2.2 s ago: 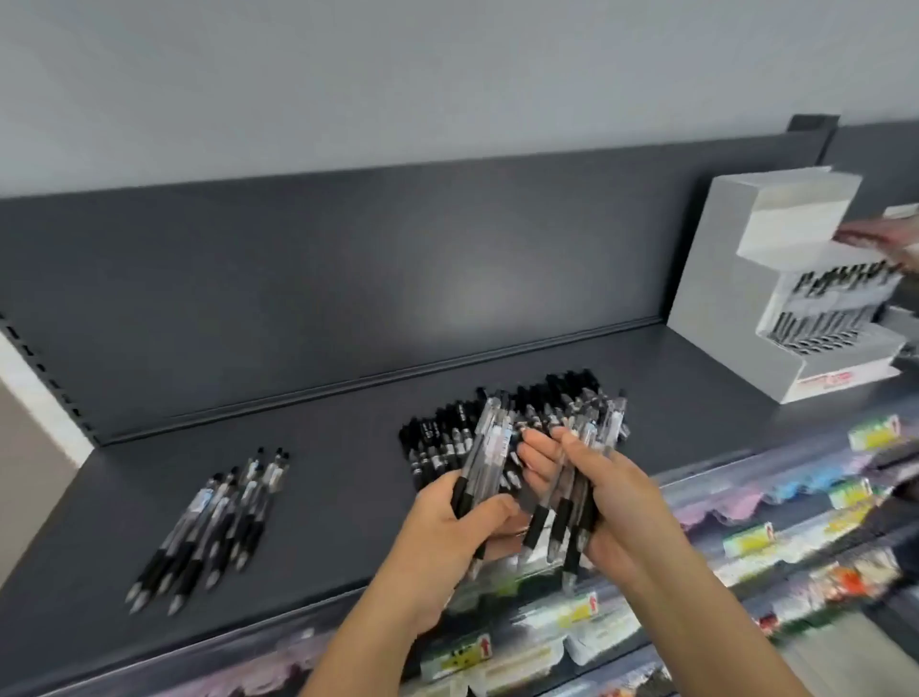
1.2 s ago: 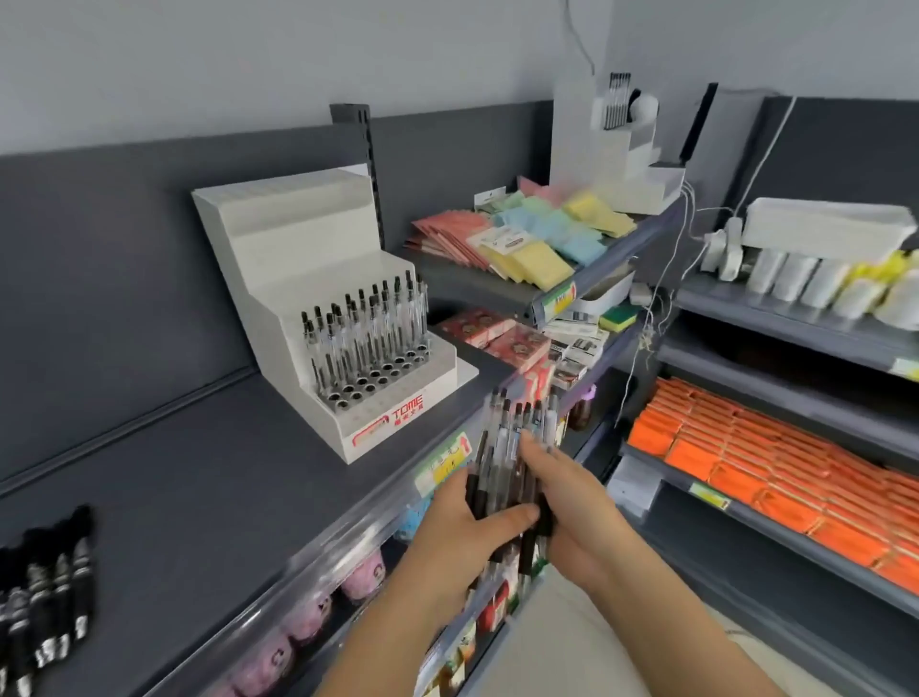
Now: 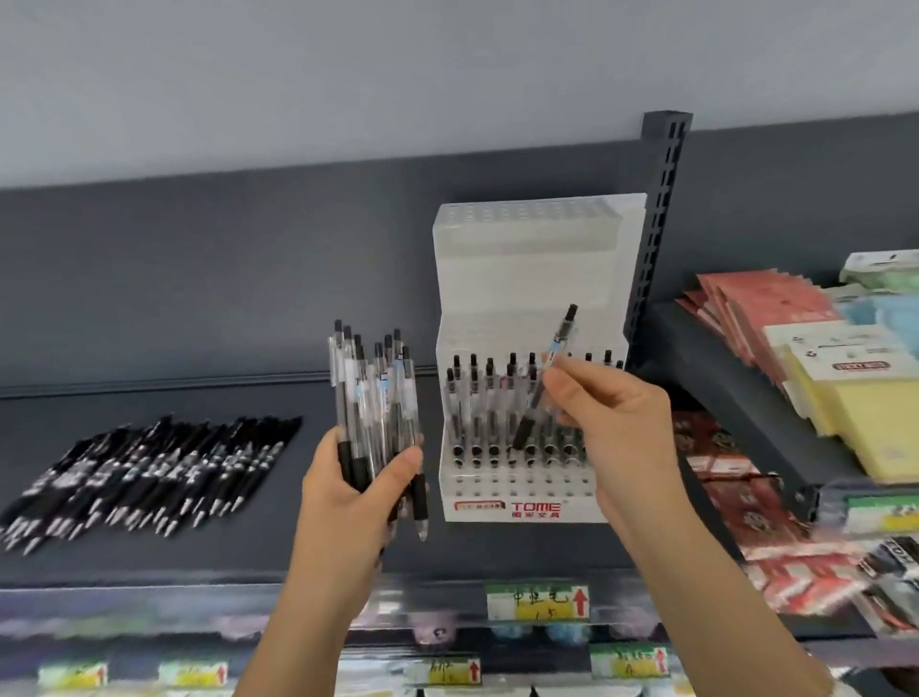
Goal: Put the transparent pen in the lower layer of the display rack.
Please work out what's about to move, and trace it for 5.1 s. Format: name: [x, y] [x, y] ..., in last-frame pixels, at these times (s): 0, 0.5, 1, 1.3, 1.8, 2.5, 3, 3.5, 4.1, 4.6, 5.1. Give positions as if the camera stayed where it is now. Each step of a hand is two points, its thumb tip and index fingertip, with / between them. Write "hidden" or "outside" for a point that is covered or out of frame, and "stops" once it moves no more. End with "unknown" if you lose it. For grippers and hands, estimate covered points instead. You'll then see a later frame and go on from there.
bunch of transparent pens: [378, 424] [335, 426] [357, 428] [382, 441] [342, 443] [355, 448] [392, 458] [389, 465] [351, 465] [370, 468] [400, 469]
transparent pen: [543, 381] [455, 402] [448, 422] hidden hidden hidden hidden hidden hidden hidden hidden
transparent pen: hidden hidden hidden [410, 466] [506, 386] [469, 424] hidden hidden hidden hidden hidden
transparent pen: hidden hidden hidden hidden hidden hidden [431, 456] [440, 470] [490, 401] [484, 430] hidden
transparent pen: hidden hidden hidden hidden hidden hidden hidden hidden hidden [399, 470] [466, 460]
left hand: [419, 444]/[400, 430] [371, 447]/[356, 429] [392, 455]/[375, 426] [417, 475]/[399, 434] [382, 465]/[376, 452] [392, 477]/[379, 456] [428, 499]/[420, 462] [421, 495]/[413, 468] [389, 487]/[380, 473] [402, 495]/[397, 479] [439, 493]/[431, 472]
right hand: [546, 370]/[553, 347] [454, 392]/[449, 375] [445, 417]/[453, 426] [400, 439]/[413, 434] [506, 375]/[515, 364] [464, 420]/[476, 414] [427, 441]/[435, 430] [453, 441]/[445, 436] [493, 384]/[496, 381] [482, 419]/[488, 421] [454, 446]/[454, 450]

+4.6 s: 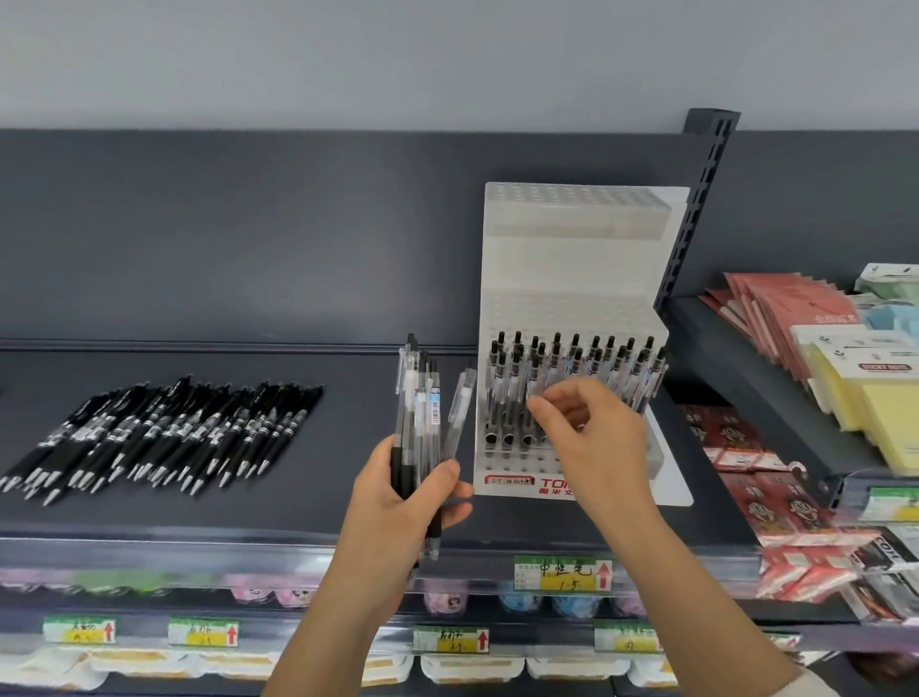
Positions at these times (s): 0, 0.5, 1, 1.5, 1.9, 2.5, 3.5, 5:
bunch of transparent pens: [422, 434] [453, 437] [418, 421] [430, 421] [476, 430] [433, 413] [484, 426] [498, 406]
transparent pen: [451, 438] [520, 431] [575, 375] [553, 405] hidden hidden hidden hidden
transparent pen: hidden hidden hidden [452, 429] [502, 449] [606, 376] hidden hidden
left hand: [454, 462]/[448, 447] [492, 461]/[483, 442] [453, 446]/[442, 432] [464, 450]/[452, 434] [513, 472]/[500, 441] [471, 443]/[460, 442] [528, 459]/[517, 439] [525, 440]/[529, 432]
right hand: [530, 394]/[537, 397] [508, 418]/[508, 421] [580, 359]/[585, 347] [554, 391]/[561, 387] [499, 427]/[491, 426] [618, 356]/[608, 360] [523, 442]/[503, 431] [591, 406]/[585, 402]

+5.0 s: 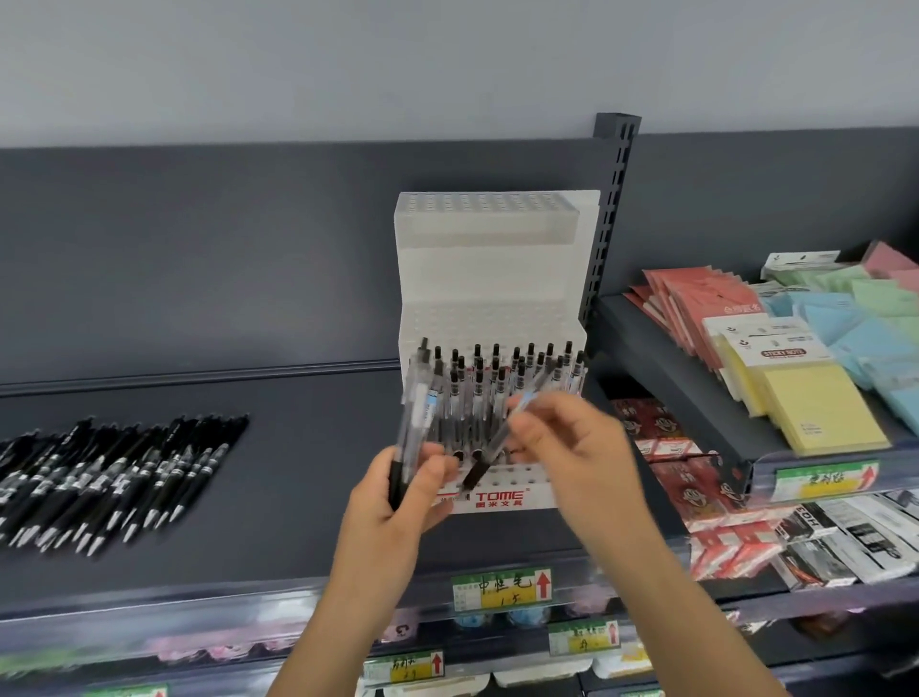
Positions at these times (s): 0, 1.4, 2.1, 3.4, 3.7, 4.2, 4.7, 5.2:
bunch of transparent pens: [414, 428] [412, 424] [410, 413] [471, 435] [494, 444] hidden hidden hidden
transparent pen: hidden [526, 428] [564, 404] hidden hidden hidden hidden hidden
transparent pen: hidden hidden hidden [495, 431] [526, 441] [608, 374] [606, 362] [574, 415]
left hand: [442, 462]/[449, 451] [438, 448]/[447, 459] [406, 445]/[432, 473] [476, 463]/[498, 480] [495, 474]/[511, 493] [416, 441]/[459, 518] [413, 456]/[463, 506] [416, 459]/[457, 463]
right hand: [508, 419]/[499, 417] [547, 410]/[540, 412] [572, 375]/[571, 382] [498, 437]/[496, 433] [513, 445]/[510, 448] [609, 362]/[610, 349] [607, 353]/[608, 343] [573, 406]/[574, 402]

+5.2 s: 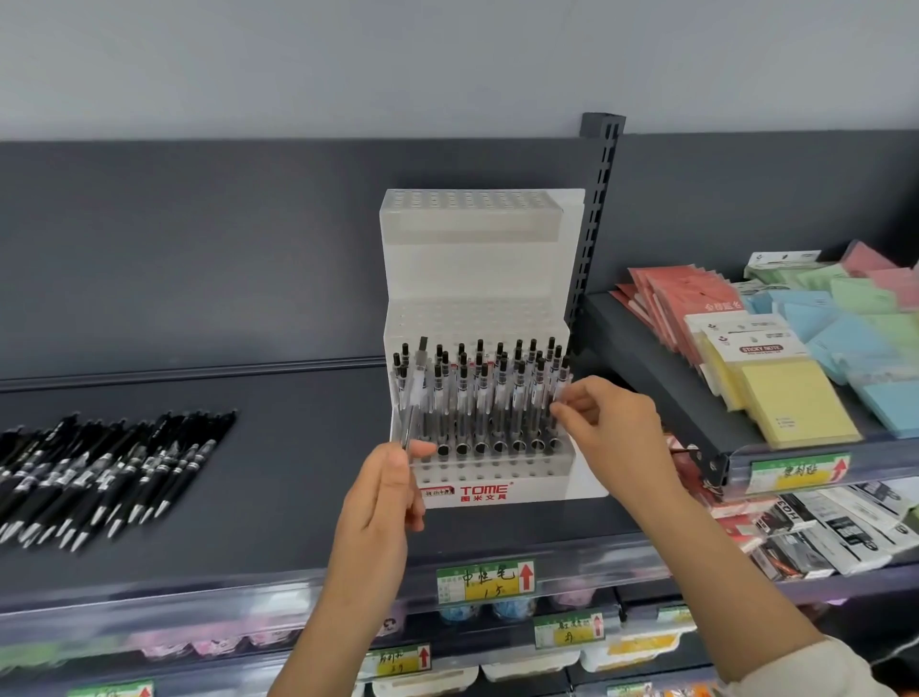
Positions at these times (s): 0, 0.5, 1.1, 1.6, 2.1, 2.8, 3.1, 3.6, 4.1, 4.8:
transparent pen: [412, 410] [459, 460] [434, 386] [402, 433] hidden hidden hidden hidden hidden hidden
left hand: [398, 451]/[439, 456] [451, 480]/[465, 466] [383, 486]/[381, 458] [309, 513]/[310, 487] [156, 587]/[116, 538] outside outside outside outside outside
right hand: [556, 401]/[558, 397] [476, 455]/[471, 448] [451, 364]/[438, 365] [395, 400]/[403, 396] [319, 457]/[333, 429] outside outside outside outside outside

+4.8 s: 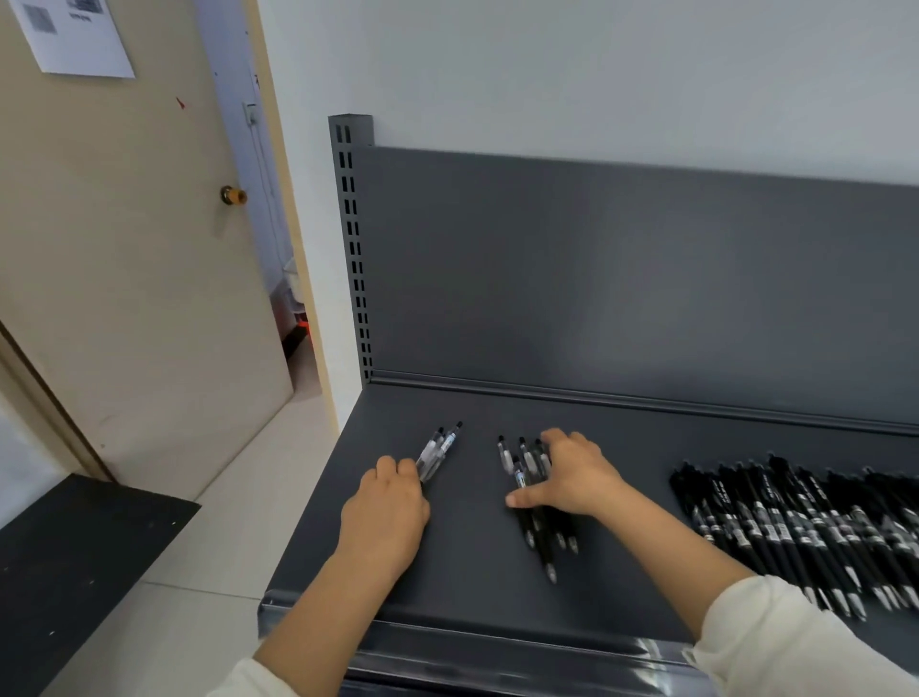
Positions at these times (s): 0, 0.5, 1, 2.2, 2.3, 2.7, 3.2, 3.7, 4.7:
second bunch of transparent pens: [428, 467] [421, 466] [432, 460] outside outside outside outside outside outside
left hand: [411, 478]/[409, 467] [405, 489]/[401, 484] [447, 476]/[433, 478] outside outside outside outside outside outside
right hand: [506, 497]/[543, 433] [525, 497]/[539, 479] [541, 453]/[546, 462] outside outside outside outside outside outside

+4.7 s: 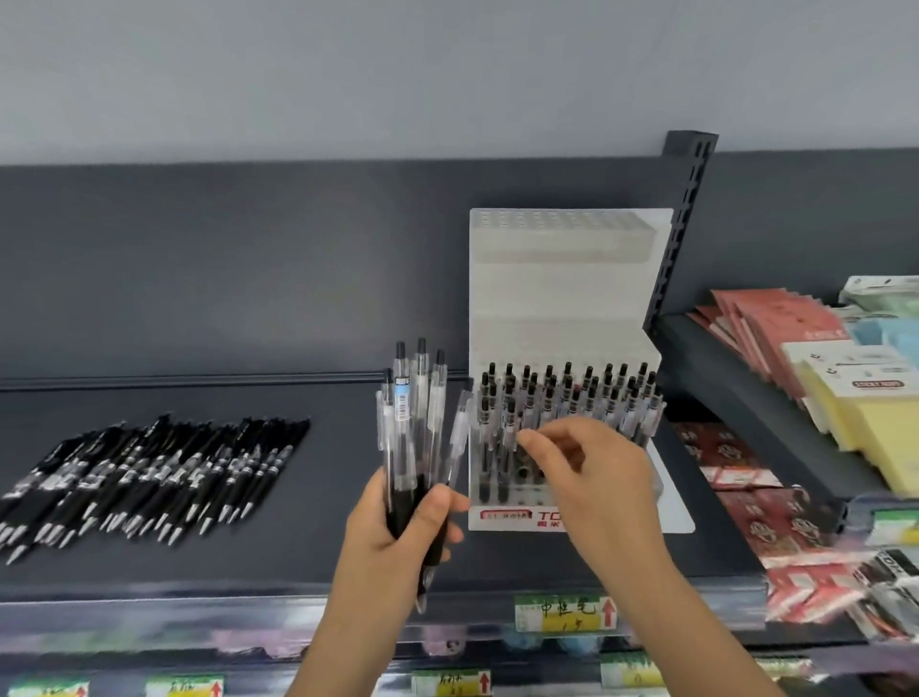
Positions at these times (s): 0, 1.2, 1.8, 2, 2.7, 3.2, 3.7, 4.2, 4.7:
second bunch of transparent pens: [416, 453] [373, 451] [433, 468] [468, 473] [424, 463] [415, 465] [475, 479] [442, 464] [415, 462]
transparent pen: hidden [538, 421] [527, 456] hidden hidden hidden hidden hidden hidden
transparent pen: hidden hidden hidden [509, 467] [595, 431] [547, 452] hidden hidden hidden
transparent pen: hidden hidden hidden hidden [451, 448] [445, 453] [521, 471] [621, 427] [628, 414]
left hand: [444, 482]/[445, 478] [405, 485]/[407, 481] [455, 489]/[462, 491] [492, 498]/[495, 495] [460, 490]/[459, 494] [451, 485]/[451, 484] [509, 506]/[506, 490] [477, 491]/[474, 487] [449, 486]/[450, 485]
right hand: [517, 428]/[520, 442] [544, 403]/[538, 402] [535, 435]/[545, 453] [507, 456]/[502, 465] [601, 417]/[603, 403] [556, 424]/[550, 434] [529, 449]/[532, 444] [625, 404]/[629, 393] [622, 396]/[628, 384]

